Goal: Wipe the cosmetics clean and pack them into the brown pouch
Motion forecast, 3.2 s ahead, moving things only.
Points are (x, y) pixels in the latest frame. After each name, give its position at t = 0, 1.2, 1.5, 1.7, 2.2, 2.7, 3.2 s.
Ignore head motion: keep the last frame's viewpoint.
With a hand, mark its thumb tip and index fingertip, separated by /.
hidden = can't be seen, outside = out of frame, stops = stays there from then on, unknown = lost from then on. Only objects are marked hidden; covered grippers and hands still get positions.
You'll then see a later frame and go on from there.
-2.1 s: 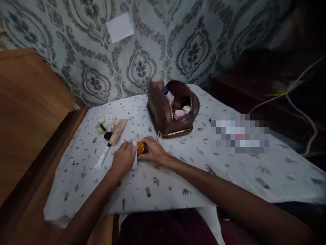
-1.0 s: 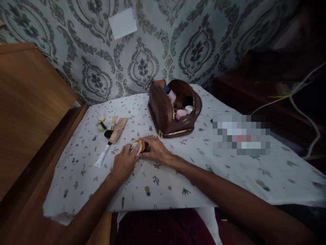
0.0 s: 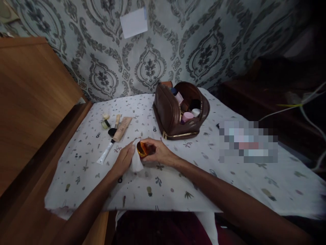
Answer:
red jar with gold lid: (143, 150) (136, 154) (141, 148) (140, 150) stops
white wipe: (137, 160) (134, 153) (133, 152) (133, 151) (131, 158) (130, 148) (131, 150)
right hand: (141, 161)/(138, 145) (138, 165)/(135, 147) (137, 159)/(138, 143) (137, 161)/(138, 145) (135, 163)/(138, 147) (135, 162)/(138, 146) (136, 156)/(140, 149)

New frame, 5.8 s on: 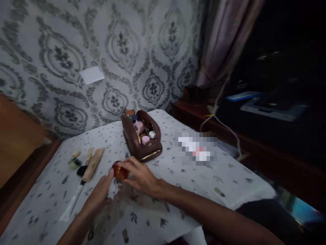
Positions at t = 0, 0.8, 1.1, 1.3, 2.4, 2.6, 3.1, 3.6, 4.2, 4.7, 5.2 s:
red jar with gold lid: (121, 171) (127, 176) (130, 173) (129, 173) (118, 187) (123, 187) (117, 185) (121, 187) (149, 171) (156, 130) (143, 129)
white wipe: (113, 189) (118, 176) (121, 182) (117, 182) (111, 181) (118, 187) (115, 195) (113, 203) (129, 137) stops
left hand: (113, 167)/(117, 178) (114, 181)/(119, 170) (115, 189)/(119, 175) (113, 190)/(118, 176) (109, 185)/(115, 182) (111, 195)/(122, 183) (104, 212)/(118, 198) (107, 205)/(116, 205) (130, 123)/(135, 123) (129, 125)/(136, 126) (128, 126)/(135, 126)
right hand: (122, 179)/(116, 164) (122, 183)/(122, 173) (124, 181)/(124, 173) (122, 181)/(124, 172) (122, 195)/(117, 175) (123, 194)/(118, 174) (127, 191)/(110, 178) (119, 200)/(114, 182) (147, 183)/(143, 167) (154, 133)/(153, 124) (142, 132)/(144, 129)

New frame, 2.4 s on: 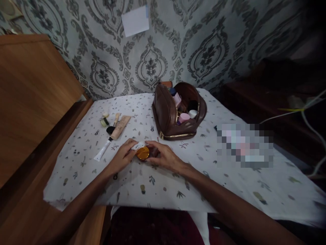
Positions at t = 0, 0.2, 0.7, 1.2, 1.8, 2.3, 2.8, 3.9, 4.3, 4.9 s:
red jar with gold lid: (143, 152) (147, 154) (143, 151) (146, 153) (185, 150) (215, 106) (183, 104) (181, 108) stops
white wipe: (139, 146) (145, 152) (141, 158) (139, 164) (170, 107) (164, 109) (164, 111) hidden hidden hidden
left hand: (137, 148)/(142, 148) (138, 157)/(149, 151) (130, 167)/(144, 161) (134, 163)/(142, 166) (177, 91)/(183, 93) (169, 95)/(176, 99) (167, 96)/(175, 98) (169, 96)/(178, 97) (171, 96)/(182, 95) (171, 97)/(184, 94)
right hand: (146, 160)/(143, 142) (146, 160)/(144, 142) (152, 159)/(139, 143) (143, 163)/(140, 147) (182, 160)/(179, 144) (216, 108)/(213, 98) (182, 107)/(185, 104) (190, 107)/(185, 111) (197, 121)/(188, 118) (200, 122)/(191, 116)

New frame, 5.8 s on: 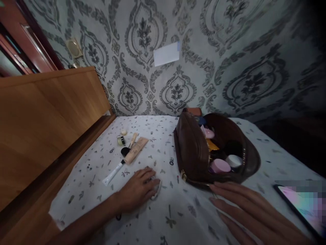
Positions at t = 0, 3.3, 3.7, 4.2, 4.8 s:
white wipe: (156, 189) hidden hidden (120, 152) (151, 184)
small bottle with black cap: (125, 152) (125, 152) (125, 152) (123, 150) (156, 182)
green jar with black lid: (121, 141) (115, 141) (121, 141) stops
left hand: (155, 190)/(160, 181) (118, 144)/(117, 137) (118, 141)/(118, 136) (123, 152)/(125, 145) (154, 186)/(158, 177)
right hand: (228, 219)/(208, 200) (202, 226)/(191, 214) (189, 218)/(177, 210) (161, 204)/(152, 207) (160, 205)/(158, 177)

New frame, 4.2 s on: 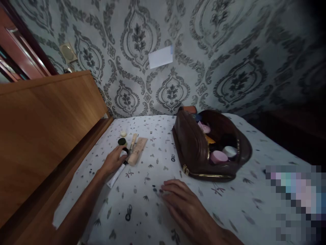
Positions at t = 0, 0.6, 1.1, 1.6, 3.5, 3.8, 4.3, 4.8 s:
white wipe: (123, 154) (158, 183) (154, 177) (150, 171) hidden (152, 188) (155, 188) (157, 173)
small bottle with black cap: (125, 152) (162, 180) (157, 183) (158, 178) (157, 187) (161, 178) (165, 176) (163, 181)
left hand: (126, 154)/(127, 147) (160, 184)/(163, 175) (163, 170)/(159, 173) (154, 172)/(156, 167) unknown
right hand: (170, 199)/(163, 203) (168, 202)/(164, 175) (166, 199)/(164, 173) (157, 187)/(155, 171) (154, 198)/(155, 179) (156, 187)/(160, 172) (160, 185)/(163, 172) (161, 188)/(160, 176)

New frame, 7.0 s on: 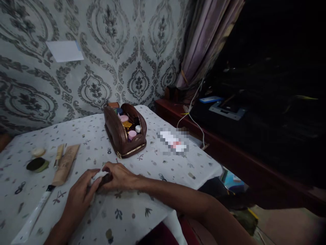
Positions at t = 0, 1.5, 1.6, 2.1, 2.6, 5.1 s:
white wipe: (98, 177) (87, 195) (92, 195) (90, 195) (96, 189) (122, 135)
small bottle with black cap: (106, 178) (96, 175) (99, 172) (93, 171) (100, 173) (124, 127)
left hand: (100, 178)/(101, 174) (87, 168)/(99, 172) (93, 171)/(103, 171) (94, 174)/(99, 166) (93, 181)/(98, 162) (116, 138)/(122, 131)
right hand: (99, 192)/(100, 174) (93, 187)/(95, 169) (94, 184)/(95, 163) (96, 177)/(92, 169) (95, 178)/(95, 167) (136, 129)/(136, 134)

